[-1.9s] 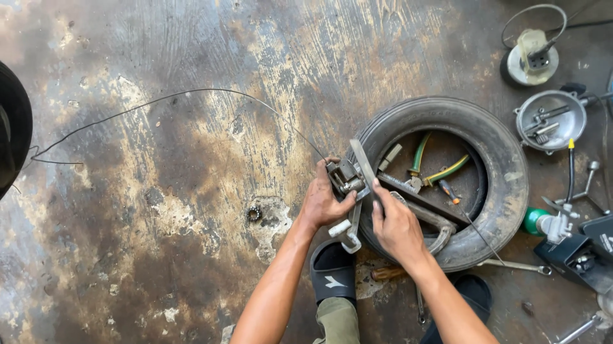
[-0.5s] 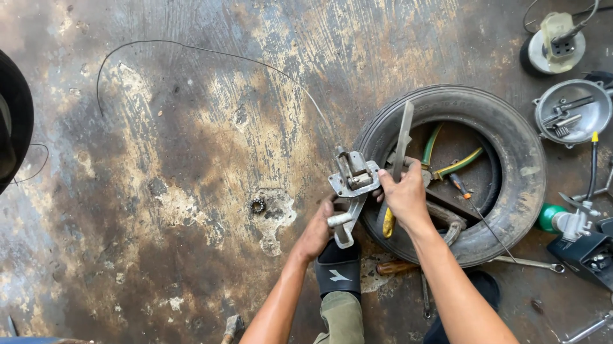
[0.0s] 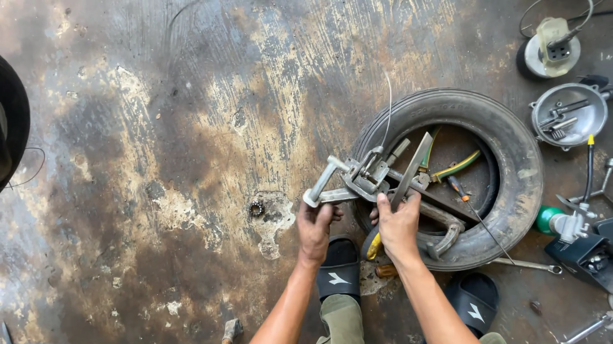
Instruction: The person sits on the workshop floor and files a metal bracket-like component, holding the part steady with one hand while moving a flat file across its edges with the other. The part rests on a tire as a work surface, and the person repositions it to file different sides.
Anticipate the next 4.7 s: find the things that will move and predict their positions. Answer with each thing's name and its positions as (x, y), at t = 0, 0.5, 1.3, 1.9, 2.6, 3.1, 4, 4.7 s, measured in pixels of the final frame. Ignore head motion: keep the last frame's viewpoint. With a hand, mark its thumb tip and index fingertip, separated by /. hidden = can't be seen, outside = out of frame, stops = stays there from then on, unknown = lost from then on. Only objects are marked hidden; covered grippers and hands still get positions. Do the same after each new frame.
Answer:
metal bracket with lever and cable: (360, 180) (358, 177) (351, 171) stops
flat file with yellow-black handle: (402, 189) (392, 198) (373, 210) (370, 205) (372, 205) (374, 209) (380, 221) (375, 210)
left hand: (328, 208)/(324, 190) (322, 175)/(316, 174) (315, 169)/(305, 167) (316, 164)/(306, 162) stops
right hand: (384, 194)/(394, 194) (386, 220)/(401, 203) (384, 235)/(377, 216) (382, 226)/(374, 207) (379, 225)/(373, 215) (388, 234)/(379, 215) (388, 242)/(383, 226) (388, 236)/(384, 224)

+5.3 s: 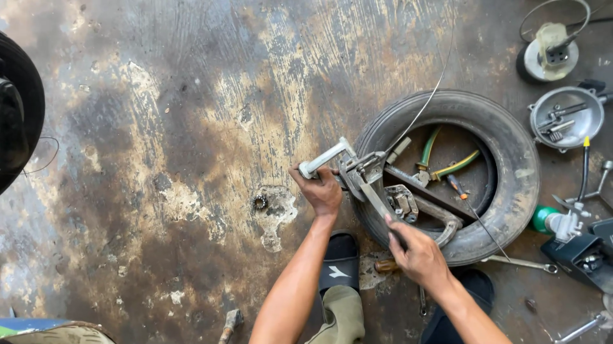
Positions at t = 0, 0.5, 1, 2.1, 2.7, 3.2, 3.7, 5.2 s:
left hand: (323, 164)/(311, 161) (319, 163)/(307, 160) (317, 163)/(308, 159) (323, 159)/(312, 155) (325, 159)/(313, 155) (323, 156)/(313, 154) (324, 155)/(314, 152) (331, 152)/(322, 152)
right hand: (391, 238)/(390, 227) (391, 235)/(387, 223) (388, 230)/(384, 219) (396, 238)/(389, 217) (392, 238)/(389, 221) (384, 226)/(381, 212) (393, 237)/(388, 219) (383, 239)/(379, 217)

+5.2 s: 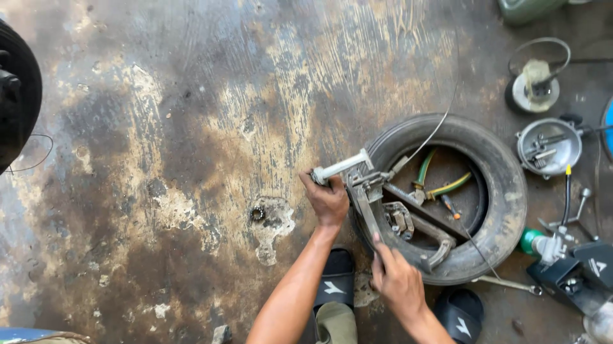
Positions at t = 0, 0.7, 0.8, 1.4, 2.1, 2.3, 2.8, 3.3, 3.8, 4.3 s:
metal bracket with lever and cable: (362, 181) (363, 182) (361, 182) (362, 183) (364, 184) (359, 184) (363, 186) (365, 188) (365, 187) (375, 190)
flat file with yellow-black handle: (374, 232) (375, 228) (372, 221) (373, 224) (375, 232) (373, 224) (377, 235) (375, 235) (375, 230) (442, 241)
right hand: (380, 259)/(376, 236) (381, 251)/(378, 231) (379, 247)/(376, 226) (379, 248)/(375, 227) (379, 258)/(379, 238) (374, 245)/(370, 235) (381, 262)/(381, 247) (380, 259)/(378, 238) (379, 255)/(379, 238) (432, 257)/(448, 232)

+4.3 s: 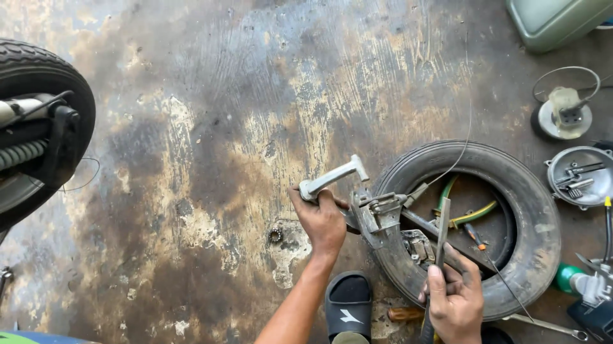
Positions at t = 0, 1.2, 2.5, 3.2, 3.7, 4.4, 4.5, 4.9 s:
metal bracket with lever and cable: (369, 208) (345, 181) (356, 190) stops
flat file with yellow-black handle: (440, 258) (403, 223) (410, 224) (419, 225) (410, 226) (414, 227) (415, 226) (409, 223)
left hand: (327, 187)/(318, 185) (339, 172)/(314, 155) (350, 178)/(321, 164) stops
right hand: (430, 274)/(445, 249) (417, 238)/(409, 218) (413, 232)/(412, 230) (429, 234)/(426, 234) (415, 233)/(411, 232) (424, 236)/(420, 233) (424, 235)/(420, 233) (411, 228)/(408, 228)

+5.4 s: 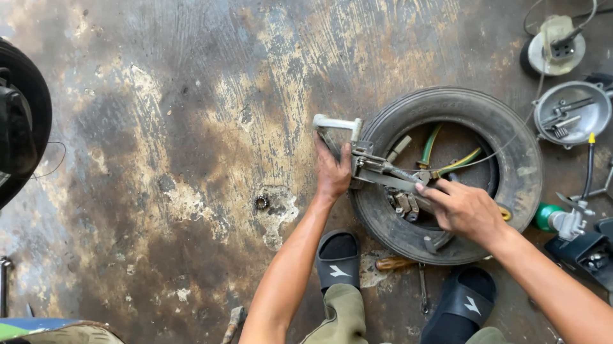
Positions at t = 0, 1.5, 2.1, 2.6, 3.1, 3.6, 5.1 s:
right hand: (433, 200)/(427, 198) (442, 203)/(438, 201) (433, 199)/(429, 198) (423, 196)/(419, 194) (437, 199)/(429, 192) (436, 196)/(449, 193) (427, 187)/(446, 191)

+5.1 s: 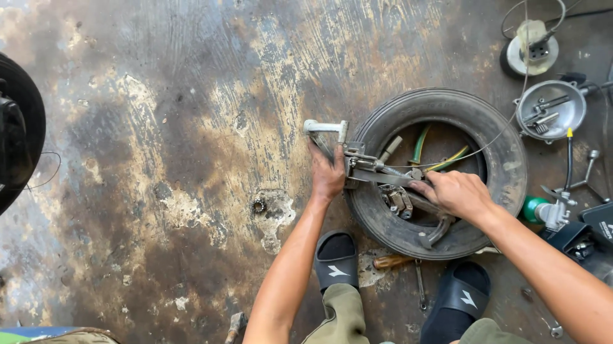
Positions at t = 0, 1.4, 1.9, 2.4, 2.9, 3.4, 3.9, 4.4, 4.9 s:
flat file with yellow-black handle: (416, 184) (419, 188) (413, 185) (423, 186) (418, 181) (437, 195) (433, 195) stops
right hand: (416, 187)/(434, 191) (427, 192)/(446, 197) (416, 189)/(436, 192) (430, 191)/(450, 195) (417, 185)/(437, 189) (453, 209)/(459, 190) (443, 209)/(451, 185) (429, 200)/(452, 196) (434, 200)/(456, 194)

